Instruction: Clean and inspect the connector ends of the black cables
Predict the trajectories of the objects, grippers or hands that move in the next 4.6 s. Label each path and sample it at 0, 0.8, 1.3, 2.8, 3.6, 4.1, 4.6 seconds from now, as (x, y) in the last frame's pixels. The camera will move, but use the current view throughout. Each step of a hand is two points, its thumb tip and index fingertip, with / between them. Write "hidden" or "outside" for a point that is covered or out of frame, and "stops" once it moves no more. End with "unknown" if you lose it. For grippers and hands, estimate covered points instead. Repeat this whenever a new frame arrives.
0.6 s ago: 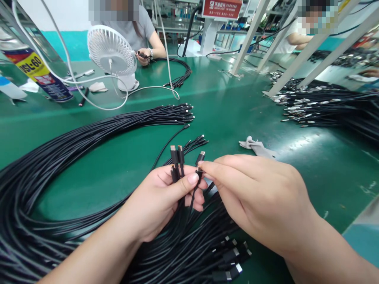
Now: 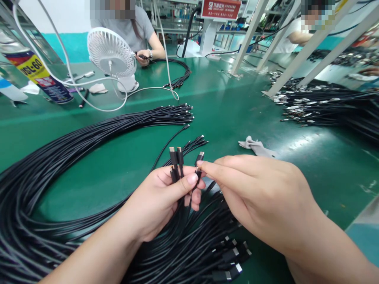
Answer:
thin black pick tool: hidden hidden (227, 171) hidden hidden hidden (213, 166)
left hand: (205, 174)/(206, 188) (199, 170)/(208, 180) (199, 166)/(206, 169) (205, 180)/(194, 177) (203, 179)/(194, 180) (203, 178)/(193, 179) (204, 180)/(198, 179)
right hand: (219, 173)/(200, 166) (221, 171)/(205, 168) (213, 169)/(213, 176) (208, 172)/(195, 168) (209, 172)/(193, 168) (212, 172)/(193, 165) (199, 173)/(196, 171)

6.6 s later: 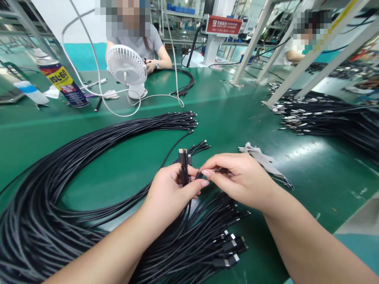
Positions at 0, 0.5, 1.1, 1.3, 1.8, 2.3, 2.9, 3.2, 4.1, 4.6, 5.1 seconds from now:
bunch of black USB cables: (186, 176) (188, 177) (197, 176) (196, 177) (193, 176) (188, 174) (194, 177) (194, 176) (187, 173) stops
thin black pick tool: (220, 170) (219, 169) (232, 159) (238, 160) (228, 165) (215, 163) (227, 169) (229, 166) hidden hidden hidden
left hand: (215, 186)/(203, 178) (214, 185)/(207, 178) (213, 178)/(216, 186) (216, 179)/(218, 186) (212, 173)/(216, 184) (201, 168)/(211, 173) (208, 172)/(217, 192) (218, 179)/(218, 188) (201, 168)/(209, 174) (203, 166)/(211, 174) (203, 168)/(208, 180)
right hand: (208, 171)/(204, 177) (204, 169)/(206, 176) (214, 154)/(206, 155) (213, 154)/(212, 161) (203, 168)/(204, 175) (219, 164)/(208, 167) (210, 173)/(201, 170) (208, 169)/(219, 181) (219, 167)/(206, 168) (215, 166)/(203, 163) (215, 166)/(204, 164)

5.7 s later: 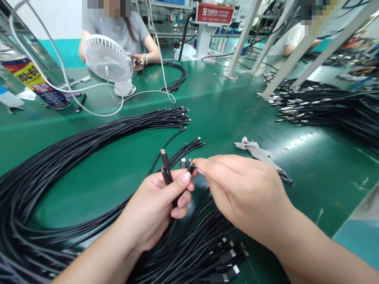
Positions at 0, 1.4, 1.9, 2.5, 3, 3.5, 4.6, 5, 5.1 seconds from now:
thin black pick tool: hidden hidden (218, 164) (218, 165) (218, 164) (221, 165) (231, 152) hidden hidden
left hand: (195, 173)/(193, 189) (192, 172)/(198, 178) (196, 175)/(202, 186) (197, 175)/(203, 182) (196, 174)/(204, 183) (195, 175)/(202, 186) (199, 176)/(195, 182) (192, 171)/(183, 174) (192, 172)/(182, 174)
right hand: (212, 169)/(195, 166) (210, 167)/(195, 162) (202, 164)/(196, 173) (205, 166)/(193, 169) (203, 166)/(194, 170) (201, 166)/(197, 174) (214, 150)/(209, 146) (204, 171)/(191, 174) (204, 172)/(189, 171)

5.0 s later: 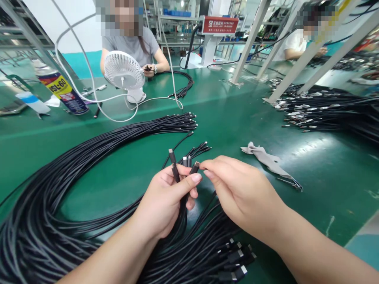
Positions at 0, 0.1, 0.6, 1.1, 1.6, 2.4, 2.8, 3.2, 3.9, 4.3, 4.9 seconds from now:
bunch of black USB cables: (182, 177) (181, 178) (183, 178) (183, 179) (184, 179) (184, 178) (185, 179) (184, 178) (186, 179) (190, 179) (196, 182)
thin black pick tool: hidden hidden hidden hidden hidden hidden (225, 168) (224, 170) (233, 163) (226, 167) (224, 170)
left hand: (202, 173)/(193, 175) (202, 173)/(192, 175) (205, 174)/(193, 175) (207, 176)/(197, 176) (206, 176)/(195, 177) (203, 172)/(196, 176) (205, 173)/(198, 175) (204, 173)/(198, 174) (207, 177)/(196, 177) (210, 179)/(203, 174) (219, 187)/(217, 189)
right hand: (213, 173)/(201, 175) (213, 174)/(199, 173) (211, 172)/(200, 169) (214, 172)/(199, 166) (217, 171)/(200, 163) (216, 170)/(202, 160) (213, 168)/(204, 165) (209, 171)/(201, 173) (216, 158)/(207, 159) (207, 164)/(208, 174) (202, 169)/(204, 173)

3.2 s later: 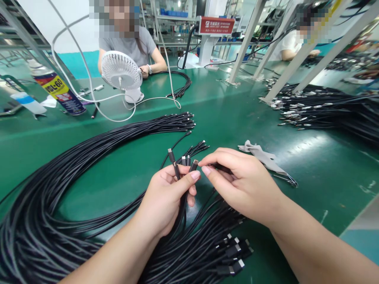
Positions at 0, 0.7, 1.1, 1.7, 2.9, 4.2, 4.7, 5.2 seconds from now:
bunch of black USB cables: (182, 176) (184, 177) (188, 176) (194, 180) (188, 173) stops
thin black pick tool: (221, 167) (229, 160) (223, 164) (221, 167) hidden hidden hidden (223, 166)
left hand: (201, 170)/(196, 172) (205, 174)/(194, 174) (207, 176)/(201, 172) (216, 184)/(214, 186) (200, 171)/(207, 188) (206, 175)/(205, 187) (207, 173)/(211, 181) (207, 171)/(212, 181)
right hand: (206, 168)/(198, 170) (213, 156)/(204, 157) (205, 162)/(206, 171) (199, 166)/(201, 171) (216, 175)/(200, 175) (217, 172)/(199, 164) (219, 171)/(201, 164) (211, 169)/(203, 171)

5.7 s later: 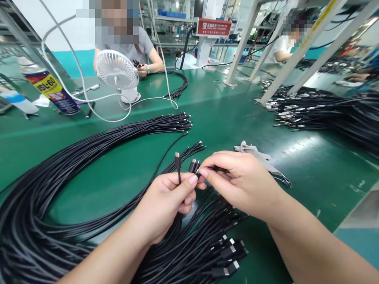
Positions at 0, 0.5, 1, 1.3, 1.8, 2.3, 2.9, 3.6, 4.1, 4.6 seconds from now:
thin black pick tool: (218, 169) (219, 170) (221, 171) (221, 172) (221, 170) (223, 166) (219, 170) (234, 165) (217, 170) (216, 152)
left hand: (206, 175)/(207, 188) (209, 176)/(209, 189) (210, 180)/(209, 189) (209, 178)/(208, 190) (204, 176)/(209, 188) (201, 175)/(207, 187) (203, 179)/(210, 196) (203, 179)/(209, 196) (202, 178)/(212, 195) (203, 178)/(196, 182)
right hand: (205, 169)/(202, 180) (205, 171)/(206, 184) (208, 173)/(205, 183) (208, 173)/(206, 183) (208, 173)/(204, 183) (205, 165)/(209, 177) (207, 173)/(207, 181) (206, 162)/(225, 179) (200, 168)/(210, 186) (213, 156)/(210, 161)

